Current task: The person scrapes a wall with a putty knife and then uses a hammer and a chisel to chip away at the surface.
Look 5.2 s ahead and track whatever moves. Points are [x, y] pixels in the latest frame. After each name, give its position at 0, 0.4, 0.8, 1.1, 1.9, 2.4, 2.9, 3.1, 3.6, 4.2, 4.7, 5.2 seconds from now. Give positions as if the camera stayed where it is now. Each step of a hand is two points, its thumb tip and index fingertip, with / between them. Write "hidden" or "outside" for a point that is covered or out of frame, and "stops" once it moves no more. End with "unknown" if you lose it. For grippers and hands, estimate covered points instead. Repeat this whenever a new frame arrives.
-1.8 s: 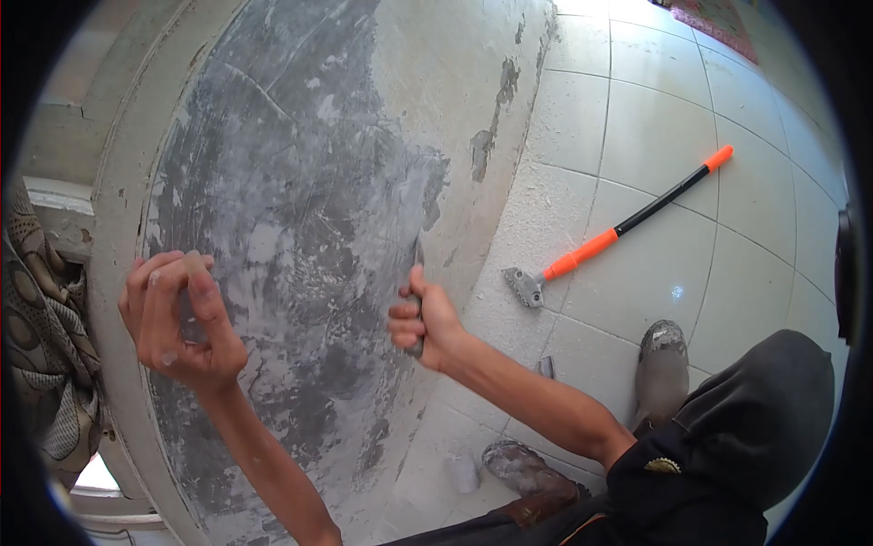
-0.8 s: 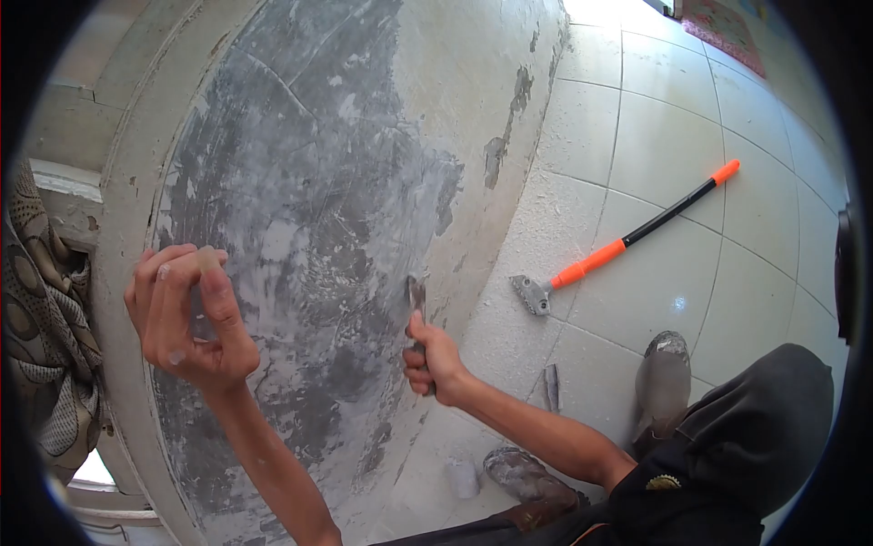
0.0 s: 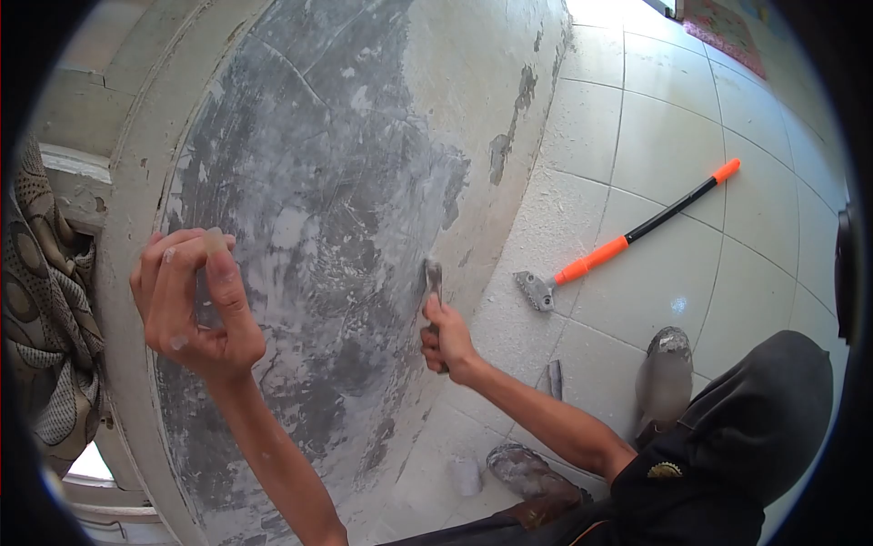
metal putty knife: [435, 306] [426, 331] [446, 304] [448, 311] [480, 283] [496, 266] [507, 261] [479, 272] [472, 279] [480, 267] [485, 265] [490, 259]
left hand: [218, 248]/[225, 243] [219, 248]/[230, 244] [330, 239]/[326, 238] [361, 294]/[362, 296] [373, 336]/[376, 338] [380, 324]/[383, 328] [383, 322]/[386, 325] [385, 319]/[387, 323] stops
right hand: [431, 288]/[429, 315] [420, 314]/[423, 341] [443, 298]/[448, 321] [444, 313]/[447, 333] [468, 292]/[480, 289] [489, 272]/[495, 269] [493, 267]/[498, 265] [468, 273]/[478, 277] [466, 283]/[482, 290] [471, 270]/[486, 277] [476, 262]/[492, 268] [481, 260]/[499, 269]

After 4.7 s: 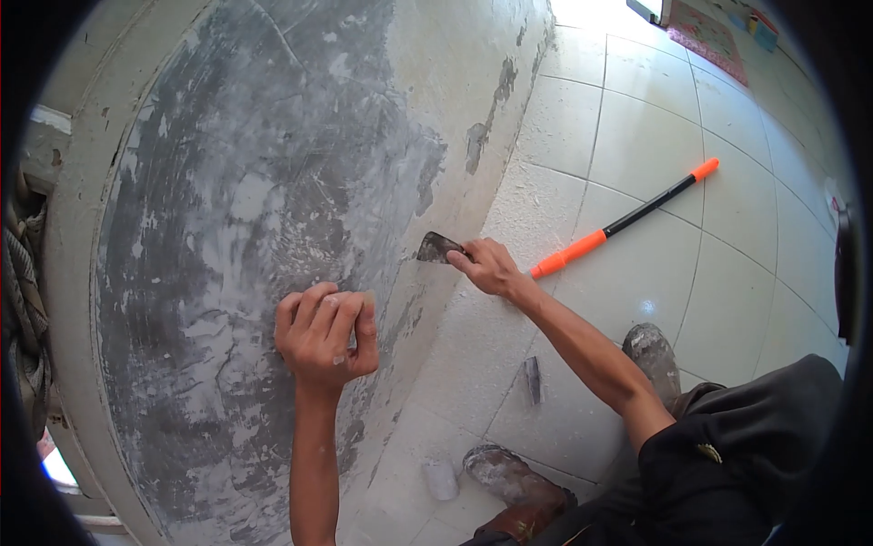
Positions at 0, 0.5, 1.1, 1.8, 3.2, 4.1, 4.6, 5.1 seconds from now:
metal putty knife: [460, 255] [465, 249] [440, 264] [461, 271] [458, 259] [456, 290] [458, 285] [448, 282]
right hand: [450, 252]/[467, 259] [456, 250]/[473, 260] [434, 258]/[443, 287] [451, 269]/[469, 287] [455, 254]/[464, 285] [449, 292]/[466, 299] [448, 285]/[467, 297] [438, 283]/[458, 296]

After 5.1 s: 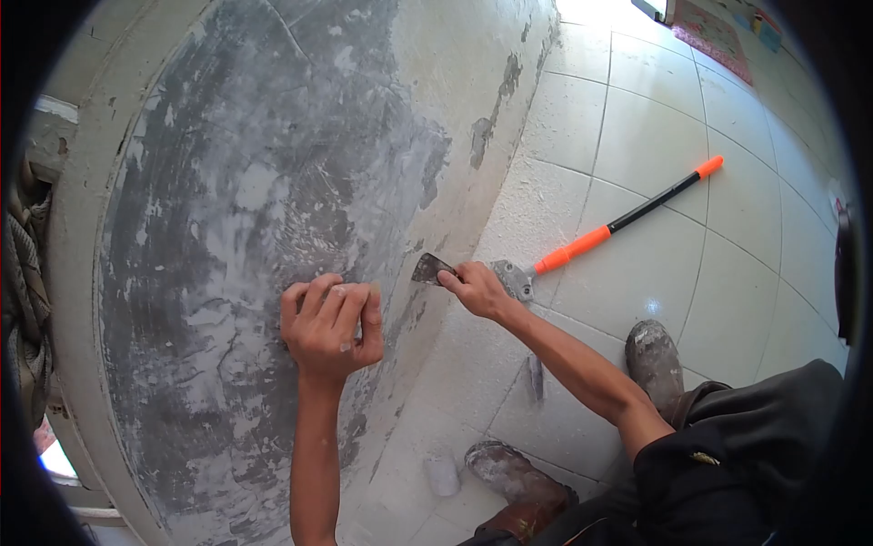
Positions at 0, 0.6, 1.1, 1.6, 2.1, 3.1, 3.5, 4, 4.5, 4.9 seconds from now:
metal putty knife: [452, 276] [457, 301] [434, 332] [417, 328] [409, 334] [402, 336] [428, 303] [502, 270] [476, 300] [400, 331]
left hand: [362, 292]/[365, 297] [366, 295]/[365, 296] [366, 296]/[365, 296] [363, 294]/[363, 299] [363, 293]/[365, 297] [367, 294]/[364, 295] [359, 292]/[362, 298] [445, 351]/[447, 310] [448, 343]/[450, 313] [435, 364]/[440, 351]
right hand: [442, 276]/[462, 291] [460, 291]/[465, 325] [435, 310]/[431, 342] [419, 307]/[408, 332] [411, 311]/[396, 331] [407, 300]/[393, 319] [426, 284]/[425, 293] [513, 261]/[498, 271] [482, 297]/[471, 301] [407, 335]/[393, 345]

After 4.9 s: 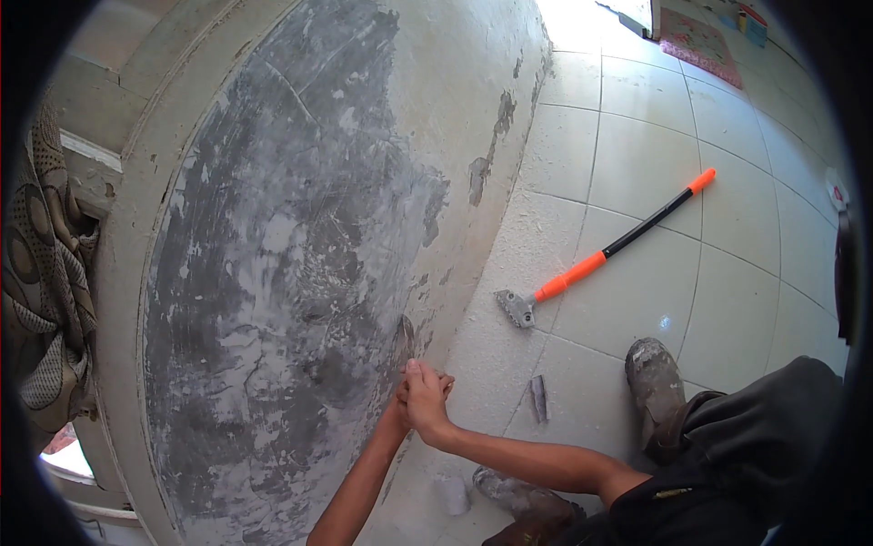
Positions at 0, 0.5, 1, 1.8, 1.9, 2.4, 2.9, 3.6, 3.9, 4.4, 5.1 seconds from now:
metal putty knife: [408, 358] [404, 376] [392, 384] [413, 385] [412, 382] [415, 381] [416, 380] [424, 358] [419, 371] [418, 374] [421, 366]
left hand: [442, 388]/[447, 376] [448, 404]/[450, 391] [455, 410]/[456, 398] [423, 413]/[416, 402] [440, 408]/[434, 392] [441, 399]/[435, 393] [443, 396]/[436, 390] [452, 377]/[446, 373] [447, 386]/[441, 382] [449, 393]/[440, 393] [452, 383]/[443, 382]
right hand: [414, 361]/[402, 370] [407, 383]/[401, 396] [390, 393]/[383, 408] [418, 403]/[420, 403] [414, 412]/[415, 405] [415, 408]/[414, 399] [414, 413]/[419, 395] [421, 396]/[425, 377] [416, 399]/[419, 381] [421, 410]/[422, 389] [425, 402]/[424, 384]

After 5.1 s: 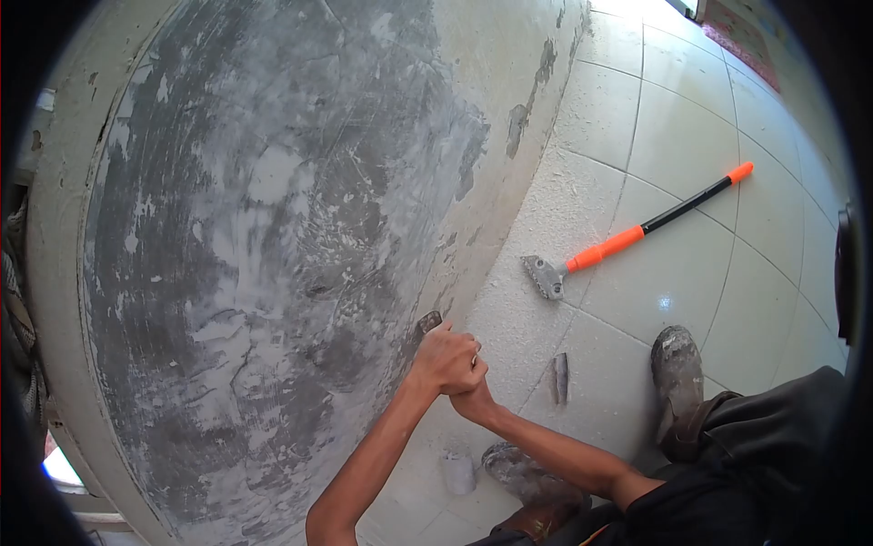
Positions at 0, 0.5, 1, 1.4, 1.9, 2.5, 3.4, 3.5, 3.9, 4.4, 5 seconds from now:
metal putty knife: [439, 339] [459, 282] [460, 248] [441, 328] [458, 269] [449, 275] [440, 322] [442, 318] [450, 310] [450, 316] [454, 308]
left hand: [476, 362]/[464, 359] [499, 308]/[483, 304] [497, 283]/[482, 278] [485, 348]/[472, 347] [503, 300]/[483, 296] [483, 310]/[466, 306] [484, 338]/[469, 339] [483, 336]/[467, 339] [496, 314]/[482, 316] [502, 316]/[487, 315] [508, 284]/[492, 292]
right hand: [441, 379]/[441, 359] [465, 324]/[466, 305] [455, 306]/[456, 291] [449, 372]/[444, 347] [462, 318]/[467, 294] [446, 325]/[448, 313] [458, 365]/[445, 346] [458, 362]/[446, 343] [468, 344]/[463, 324] [474, 349]/[464, 329] [500, 324]/[491, 315]

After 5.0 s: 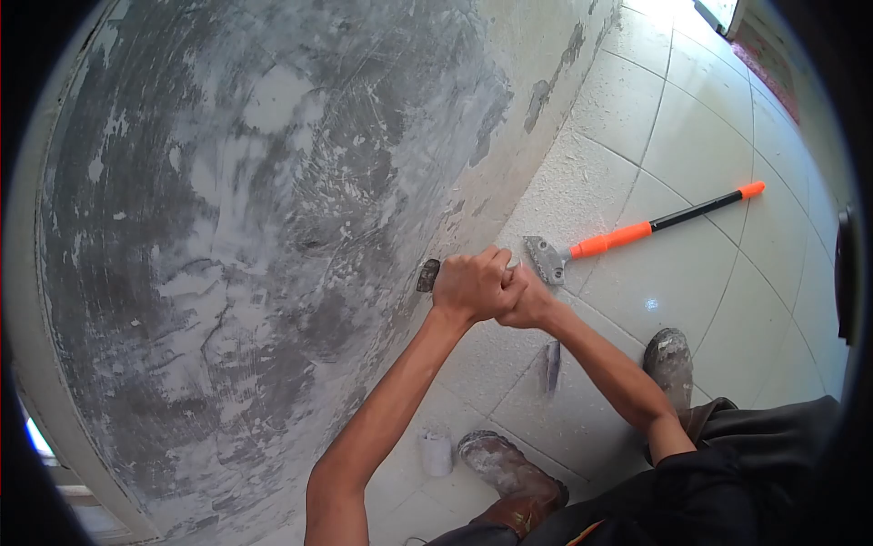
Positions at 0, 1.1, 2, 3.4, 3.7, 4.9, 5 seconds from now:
metal putty knife: [453, 281] [453, 278] [452, 289] [449, 288] [448, 296] [439, 295] [440, 292]
left hand: [515, 261]/[496, 268] [514, 280]/[492, 282] [515, 283]/[494, 284] [516, 280]/[495, 279] [506, 297]/[484, 297] [509, 286]/[485, 289] [512, 271]/[487, 278]
right hand: [498, 303]/[490, 293] [484, 309]/[474, 296] [487, 308]/[485, 301] [487, 306]/[484, 297] [473, 324]/[470, 318] [481, 308]/[481, 303] [486, 297]/[483, 290]

